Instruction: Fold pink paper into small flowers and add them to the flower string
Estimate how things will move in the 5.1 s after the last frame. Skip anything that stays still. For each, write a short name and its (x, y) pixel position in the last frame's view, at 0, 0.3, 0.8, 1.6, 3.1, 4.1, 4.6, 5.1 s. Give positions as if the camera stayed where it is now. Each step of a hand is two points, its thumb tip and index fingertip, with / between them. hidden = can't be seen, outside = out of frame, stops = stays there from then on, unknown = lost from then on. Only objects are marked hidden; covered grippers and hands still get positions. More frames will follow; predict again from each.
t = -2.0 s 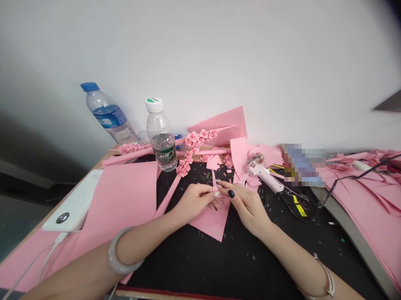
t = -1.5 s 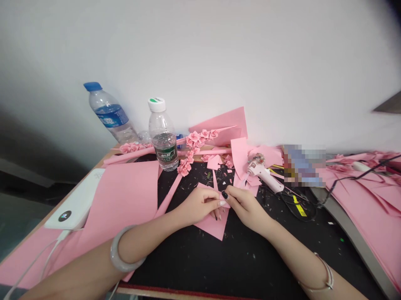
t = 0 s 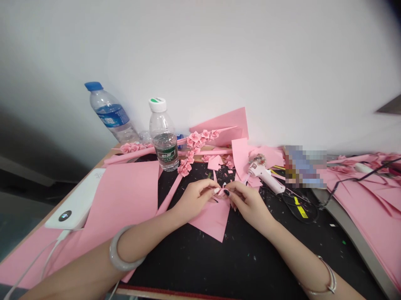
small pink paper flower: (221, 192) (222, 196) (221, 195) (221, 191) (219, 201) (221, 197) stops
left hand: (218, 190)/(223, 191) (222, 196)/(221, 194) (220, 194)/(217, 189) (219, 191)/(219, 188) (216, 202)/(213, 200) (217, 201)/(217, 205) stops
right hand: (231, 193)/(225, 194) (227, 195)/(224, 197) (228, 195)/(222, 197) (230, 192)/(229, 186) (227, 207)/(220, 210) (226, 198)/(224, 205) (226, 201)/(223, 206) (226, 202)/(225, 207)

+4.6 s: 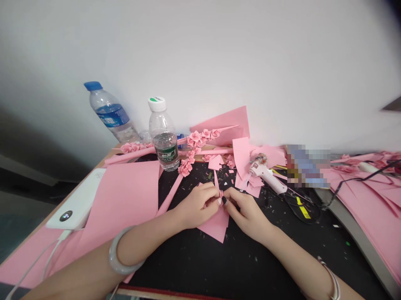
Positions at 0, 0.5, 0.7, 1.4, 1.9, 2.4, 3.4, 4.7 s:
left hand: (218, 200)/(216, 207) (218, 200)/(217, 208) (217, 199)/(218, 209) (216, 200)/(214, 207) (216, 200)/(216, 206) (221, 196)/(220, 206) (222, 196)/(220, 206) (226, 200)/(218, 205)
right hand: (227, 202)/(224, 207) (227, 202)/(226, 207) (228, 203)/(225, 208) (228, 202)/(227, 208) (226, 201)/(231, 209) (228, 198)/(230, 208) (226, 196)/(233, 209) (225, 200)/(227, 210)

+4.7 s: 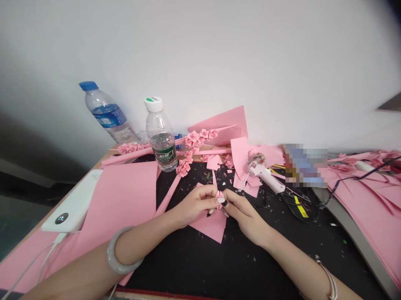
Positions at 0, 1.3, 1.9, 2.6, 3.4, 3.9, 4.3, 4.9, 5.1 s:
left hand: (224, 200)/(216, 205) (224, 199)/(213, 208) (220, 191)/(220, 202) (218, 193)/(214, 206) (221, 193)/(220, 205) (221, 192)/(219, 204) (223, 195)/(217, 201) (215, 194)/(220, 201) (220, 193)/(221, 192)
right hand: (223, 200)/(225, 211) (220, 204)/(217, 213) (224, 200)/(214, 185) (225, 200)/(226, 208) (229, 197)/(232, 207) (229, 199)/(229, 207) (228, 196)/(230, 205) (225, 192)/(227, 203) (227, 191)/(228, 201)

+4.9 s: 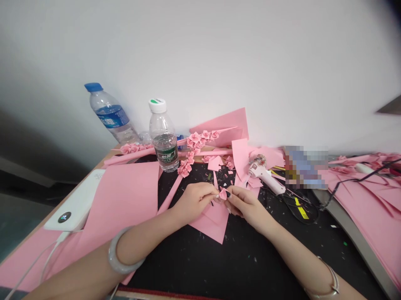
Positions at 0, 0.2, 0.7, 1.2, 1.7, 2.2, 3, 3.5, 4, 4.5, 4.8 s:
small pink paper flower: (223, 194) (223, 193) (221, 193) (222, 193) (221, 195) (220, 193) (223, 199) (223, 203) (223, 204) (222, 198) (221, 196)
left hand: (217, 195)/(221, 202) (221, 194)/(222, 193) (220, 195)/(219, 188) (224, 200)/(222, 187) (224, 201)/(222, 192) (223, 199)/(221, 189) (227, 206)/(221, 195) (226, 208)/(222, 200) (224, 207)/(223, 204) (227, 206)/(221, 190) (226, 204)/(221, 194)
right hand: (226, 193)/(228, 203) (228, 191)/(229, 201) (227, 196)/(229, 205) (228, 197)/(230, 204) (226, 197)/(231, 207) (229, 193)/(228, 192) (228, 191)/(233, 199) (227, 194)/(234, 201) (227, 198)/(232, 203) (228, 194)/(231, 200) (229, 189)/(231, 192)

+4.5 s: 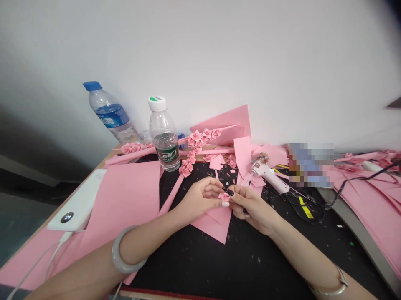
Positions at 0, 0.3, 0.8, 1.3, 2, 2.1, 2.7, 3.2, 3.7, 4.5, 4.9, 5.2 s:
left hand: (229, 205)/(224, 190) (228, 203)/(223, 193) (227, 205)/(224, 196) (227, 206)/(226, 204) (226, 204)/(227, 205) (226, 204)/(227, 203) (229, 206)/(225, 196) (229, 202)/(224, 196) (228, 206)/(226, 197) (225, 205)/(223, 204) (226, 205)/(223, 204) (228, 205)/(224, 195)
right hand: (230, 193)/(234, 199) (232, 188)/(233, 191) (227, 196)/(229, 196) (228, 195)/(234, 201) (229, 200)/(235, 204) (229, 198)/(235, 202) (231, 195)/(238, 200) (234, 187)/(234, 193) (228, 197)/(231, 202) (226, 197)/(234, 203) (225, 197)/(233, 200) (229, 193)/(234, 198)

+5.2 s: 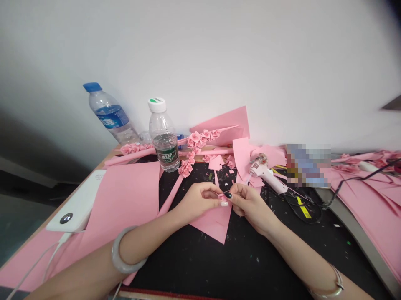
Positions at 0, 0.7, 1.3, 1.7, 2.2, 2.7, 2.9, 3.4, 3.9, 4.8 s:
small pink paper flower: (223, 198) (222, 198) (224, 201) (224, 204) (224, 199) (216, 184) (216, 185) (214, 180) (214, 183) (224, 196)
white hot glue gun: (267, 174) (267, 174) (267, 174) (267, 174) (267, 174) (259, 168) (261, 168) (266, 166) (279, 169) (244, 180)
small pink paper sheet: (256, 152) (256, 152) (256, 152) (256, 152) (256, 152) (256, 152) (256, 152) (259, 153) (250, 154) (228, 175)
long pink paper strip: (241, 157) (241, 157) (241, 157) (241, 157) (241, 157) (241, 157) (241, 157) (240, 158) (234, 162) (228, 157)
left hand: (227, 205)/(223, 196) (226, 205)/(225, 194) (226, 205)/(223, 203) (226, 207)/(225, 206) (228, 205)/(222, 196) (220, 190)/(216, 182) (219, 190)/(216, 181) (217, 183)/(214, 179) (218, 187)/(217, 182) (227, 203)/(228, 198)
right hand: (228, 193)/(233, 198) (225, 197)/(227, 197) (226, 194)/(231, 199) (227, 197)/(234, 201) (232, 188)/(235, 193) (258, 178)/(262, 163) (262, 177)/(270, 165) (265, 174)/(271, 166) (260, 170)/(261, 164) (247, 184)/(241, 177)

